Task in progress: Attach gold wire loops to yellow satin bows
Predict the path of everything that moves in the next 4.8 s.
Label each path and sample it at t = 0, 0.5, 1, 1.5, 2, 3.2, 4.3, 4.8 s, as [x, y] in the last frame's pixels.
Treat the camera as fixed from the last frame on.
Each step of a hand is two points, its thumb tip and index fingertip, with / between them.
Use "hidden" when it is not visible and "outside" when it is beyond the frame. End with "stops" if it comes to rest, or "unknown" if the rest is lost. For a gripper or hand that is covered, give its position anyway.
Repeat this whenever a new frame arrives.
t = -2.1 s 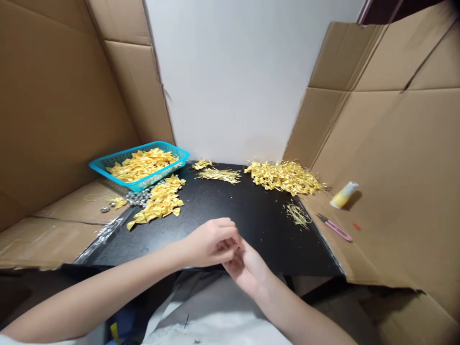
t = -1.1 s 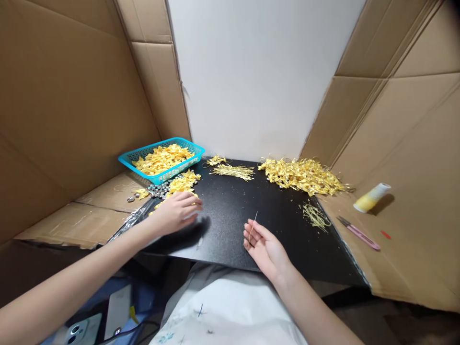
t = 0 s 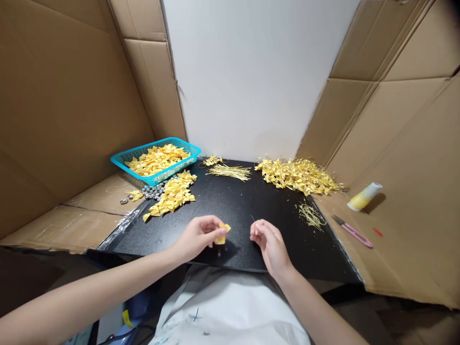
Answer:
yellow satin bow: [222, 233] [243, 226] [248, 229] [245, 227] [244, 234] [247, 233] [244, 231] [242, 234]
thin gold wire: [254, 221] hidden hidden hidden hidden [255, 231] hidden hidden
left hand: [228, 234]/[225, 239] [248, 228]/[244, 226] [251, 238]/[245, 220] [250, 234]/[246, 225] [249, 235]/[247, 236] [246, 234]/[245, 235] [245, 237]/[243, 237] [246, 236]/[241, 235]
right hand: [256, 227]/[259, 237] [254, 238]/[257, 257] [254, 234]/[261, 252] [253, 235]/[259, 254] [255, 236]/[250, 248] [264, 230]/[263, 244] [258, 236]/[258, 251] [254, 244]/[257, 259]

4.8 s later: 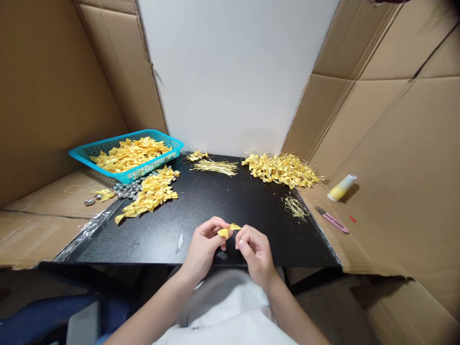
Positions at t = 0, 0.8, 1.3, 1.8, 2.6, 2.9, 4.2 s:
left hand: [233, 232]/[228, 231] [230, 228]/[231, 222] [230, 232]/[230, 224] stops
right hand: [241, 239]/[244, 254] [242, 238]/[243, 252] [238, 240]/[242, 253] [237, 238]/[241, 252] [237, 238]/[242, 251] [237, 238]/[241, 252] [233, 237]/[231, 249]

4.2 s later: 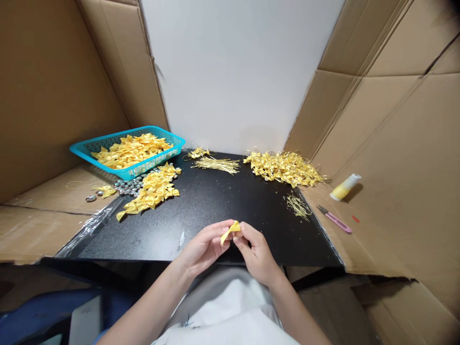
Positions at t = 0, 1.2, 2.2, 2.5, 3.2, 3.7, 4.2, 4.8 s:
yellow satin bow: [231, 230] [229, 226] [232, 231] [232, 227] [238, 226] [239, 228] [245, 232] [242, 232]
thin gold wire: hidden hidden hidden hidden hidden [240, 239] [252, 226] [245, 225]
left hand: [231, 231]/[233, 224] [226, 232]/[227, 219] [233, 234]/[236, 223] [233, 231]/[233, 220] [237, 232]/[235, 220] [242, 235]/[243, 228] [245, 238]/[247, 232] [236, 231]/[246, 232]
right hand: [235, 236]/[233, 248] [235, 238]/[238, 250] [235, 235]/[232, 247] [236, 231]/[236, 244] [241, 230]/[243, 221] [244, 226]/[242, 232] [259, 217]/[256, 222] [249, 219]/[248, 220]

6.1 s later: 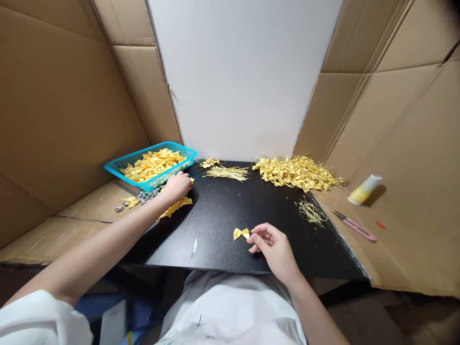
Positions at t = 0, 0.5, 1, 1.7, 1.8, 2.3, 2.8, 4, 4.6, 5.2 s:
yellow satin bow: [241, 233] [241, 233] [241, 233] [241, 233] [241, 233] [241, 233] [253, 236] [258, 233] [270, 242] [272, 241]
thin gold wire: [251, 233] [253, 229] [258, 231] [254, 225] [254, 225] [251, 221] [260, 222] hidden hidden hidden
small silver bell: hidden [241, 209] [257, 223] [258, 228] [258, 228] [248, 233] [252, 234] hidden hidden hidden
left hand: [193, 188]/[189, 192] [241, 205]/[243, 208] [259, 222]/[258, 221] [259, 226]/[259, 229] [259, 226]/[258, 229] [253, 209]/[252, 211] [260, 223]/[261, 227] [251, 232]/[254, 232] [249, 255]/[262, 241] [265, 231]/[258, 231]
right hand: [251, 233]/[252, 236] [254, 233]/[256, 228] [257, 232]/[264, 229] [257, 232]/[258, 227] [257, 232]/[257, 227] [252, 235]/[250, 237] [257, 233]/[254, 229] [274, 221]/[272, 225] [273, 222]/[271, 226] [270, 224]/[270, 228]

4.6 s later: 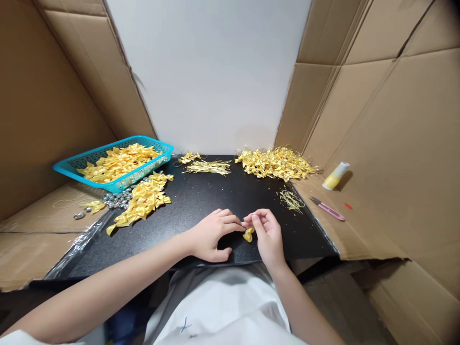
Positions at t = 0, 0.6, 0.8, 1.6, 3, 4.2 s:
yellow satin bow: [249, 234] [251, 233] [252, 233] [249, 232] [239, 216] [245, 217]
small silver bell: hidden hidden [246, 233] [243, 238] [240, 226] hidden
left hand: [232, 248]/[244, 234] [248, 223]/[241, 224] [247, 227]/[243, 226] [246, 229]/[247, 236] [240, 216]/[235, 212] [241, 218]/[243, 224]
right hand: [254, 214]/[252, 218] [252, 216]/[252, 220] [251, 217]/[251, 220] [244, 250]/[242, 258] [247, 221]/[246, 226] [247, 222]/[247, 236]

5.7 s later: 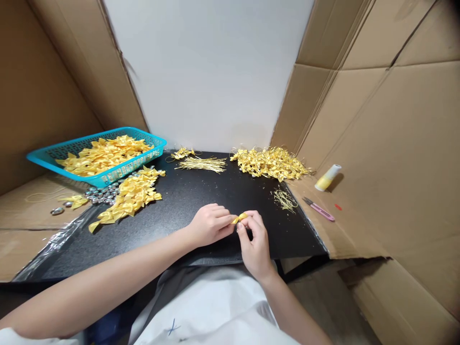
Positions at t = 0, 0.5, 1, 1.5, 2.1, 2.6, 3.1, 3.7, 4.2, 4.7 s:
yellow satin bow: [239, 218] [239, 220] [237, 216] [236, 220] [234, 218] [232, 214] [231, 206] [231, 210] [228, 206] hidden
thin gold wire: hidden hidden hidden [236, 213] [236, 208] [231, 203] [234, 196] [236, 198] [235, 195] [230, 204]
small silver bell: hidden hidden hidden [234, 228] [237, 222] [232, 219] [229, 210] hidden hidden hidden
left hand: [235, 221]/[232, 227] [235, 225]/[234, 226] [230, 217]/[232, 221] [232, 220]/[232, 222] [229, 216]/[228, 221] [232, 217]/[226, 226] [231, 207]/[232, 196] [235, 215]/[231, 210] [233, 212]/[231, 207] [223, 225]/[223, 230]
right hand: [242, 224]/[241, 236] [241, 224]/[239, 234] [232, 229]/[232, 231] [240, 219]/[239, 217] [235, 198]/[235, 200] [232, 183]/[236, 185] [236, 182]/[242, 185] [237, 182]/[242, 184] [238, 182]/[242, 184] [229, 193]/[232, 193]

